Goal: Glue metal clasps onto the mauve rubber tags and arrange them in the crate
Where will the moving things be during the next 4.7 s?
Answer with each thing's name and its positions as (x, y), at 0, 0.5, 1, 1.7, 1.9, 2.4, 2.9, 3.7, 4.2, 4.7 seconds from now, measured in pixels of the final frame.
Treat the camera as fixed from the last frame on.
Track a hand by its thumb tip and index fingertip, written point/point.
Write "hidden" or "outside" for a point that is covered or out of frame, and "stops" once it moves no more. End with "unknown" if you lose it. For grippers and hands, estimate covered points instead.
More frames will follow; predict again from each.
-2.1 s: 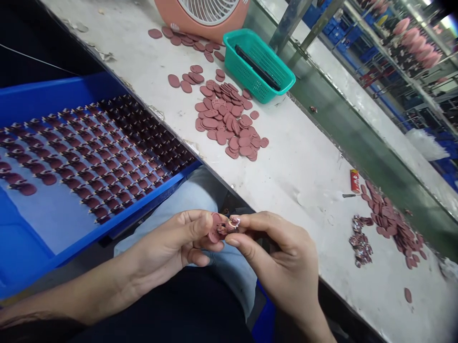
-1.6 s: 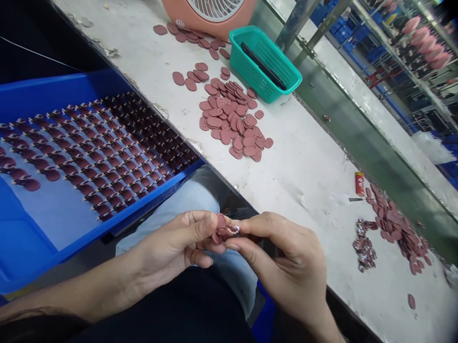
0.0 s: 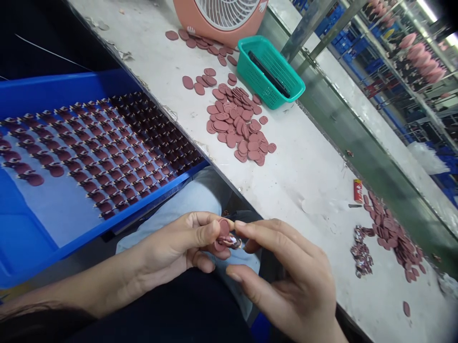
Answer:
mauve rubber tag: (223, 232) (222, 229) (221, 227) (210, 220) (205, 217) (210, 167) (181, 160) (35, 179) (45, 181) (46, 178)
shiny metal clasp: (230, 241) (226, 240) (223, 238) (212, 230) (207, 227) (205, 175) (167, 169) (23, 175) (34, 177) (37, 174)
left hand: (227, 222)/(232, 239) (227, 223)/(225, 234) (227, 224)/(226, 228) (214, 216)/(219, 221) (207, 212)/(214, 218) (198, 184)/(196, 189) (192, 175)/(189, 183) (42, 171)/(42, 176) (55, 173)/(49, 176) (74, 139)/(74, 123)
right hand: (230, 260)/(234, 228) (231, 248)/(226, 239) (228, 245)/(222, 238) (219, 237)/(215, 230) (215, 233)/(210, 225) (220, 189)/(217, 180) (191, 182)/(189, 176) unknown

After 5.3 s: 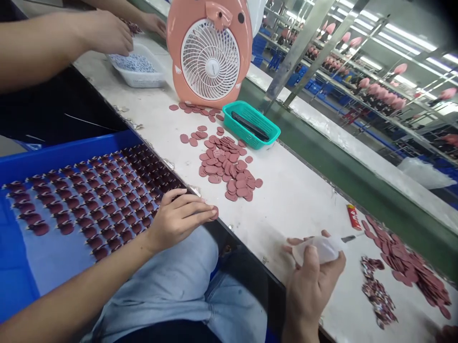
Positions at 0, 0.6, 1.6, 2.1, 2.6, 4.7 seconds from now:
translucent glue bottle: (317, 252) (229, 265) (259, 303) (276, 324) (269, 315) (303, 206)
mauve rubber tag: (214, 215) (202, 286) (195, 257) (196, 262) (196, 261) hidden
left hand: (210, 218)/(217, 217) (211, 262)/(209, 294) (195, 256)/(206, 244) (197, 262)/(207, 248) (197, 262)/(205, 248) unknown
right hand: (310, 242)/(321, 233) (202, 298)/(214, 259) unknown

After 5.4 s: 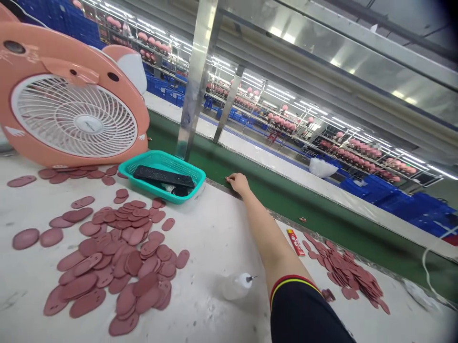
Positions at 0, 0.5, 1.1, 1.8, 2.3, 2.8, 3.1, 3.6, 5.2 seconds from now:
right hand: (226, 175)/(228, 173) (217, 293)/(224, 276) unknown

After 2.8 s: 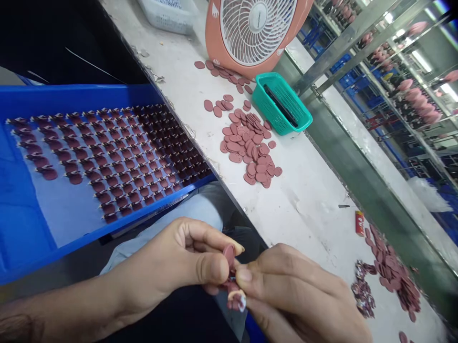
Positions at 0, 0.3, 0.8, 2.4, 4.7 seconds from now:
mauve rubber tag: (228, 255) (226, 244) (222, 241) (206, 228) hidden
shiny metal clasp: (235, 297) (231, 269) (229, 251) (210, 235) hidden
left hand: (240, 264)/(239, 271) (237, 246)/(236, 253) (231, 234)/(228, 252) (210, 219)/(212, 231) (112, 162)/(116, 150)

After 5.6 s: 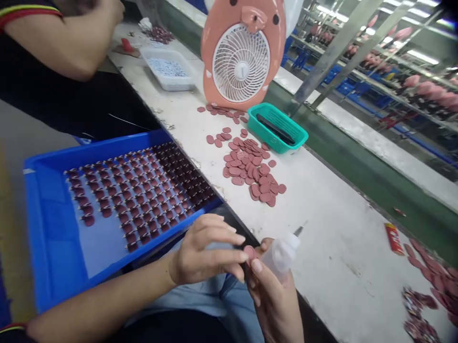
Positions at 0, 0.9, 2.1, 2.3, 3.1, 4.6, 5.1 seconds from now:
translucent glue bottle: (279, 259) (319, 290) (296, 316) (291, 322) hidden (311, 219) (309, 221)
mauve rubber tag: (250, 254) (211, 246) (216, 257) (216, 257) (215, 255) hidden hidden
shiny metal clasp: hidden hidden hidden hidden hidden (382, 162) (366, 172)
left hand: (247, 277)/(250, 258) (203, 245)/(218, 231) (215, 261)/(226, 246) stops
right hand: (251, 255)/(258, 247) (298, 283)/(299, 264) unknown

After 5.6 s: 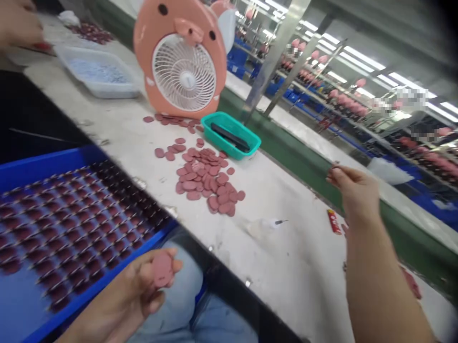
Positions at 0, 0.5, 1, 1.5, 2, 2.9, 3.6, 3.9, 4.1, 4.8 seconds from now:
mauve rubber tag: (162, 269) outside outside outside outside outside outside outside outside outside
left hand: (152, 263)/(167, 260) outside outside/(158, 340) outside outside outside outside outside outside (118, 336)/(142, 332)
right hand: (333, 166)/(325, 167) outside outside outside outside outside outside outside outside outside

